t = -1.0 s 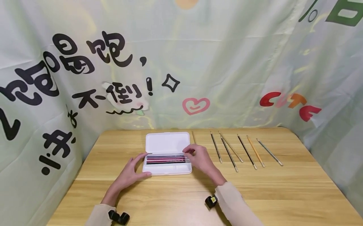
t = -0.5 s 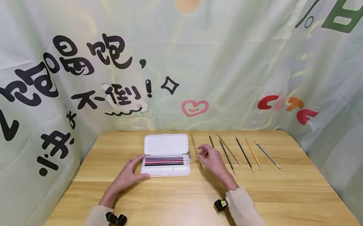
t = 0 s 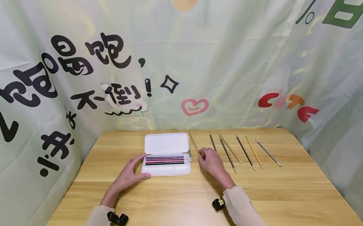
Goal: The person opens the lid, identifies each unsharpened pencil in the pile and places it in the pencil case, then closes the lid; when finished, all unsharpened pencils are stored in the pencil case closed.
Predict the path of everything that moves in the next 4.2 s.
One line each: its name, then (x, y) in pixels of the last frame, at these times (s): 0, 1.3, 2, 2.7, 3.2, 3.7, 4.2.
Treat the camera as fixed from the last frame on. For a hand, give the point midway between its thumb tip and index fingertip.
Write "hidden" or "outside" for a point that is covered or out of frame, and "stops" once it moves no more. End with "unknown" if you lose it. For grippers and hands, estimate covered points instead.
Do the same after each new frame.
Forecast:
white pencil case lid: (167, 143) (167, 143) (167, 143) (167, 143) (167, 143) (165, 153) (166, 162)
tan unsharpened pencil: (196, 149) (175, 153) (165, 163) (166, 162) (166, 162) (166, 162) hidden
right hand: (202, 156) (194, 155) (181, 161) (192, 140) (192, 139) (192, 150) (191, 161)

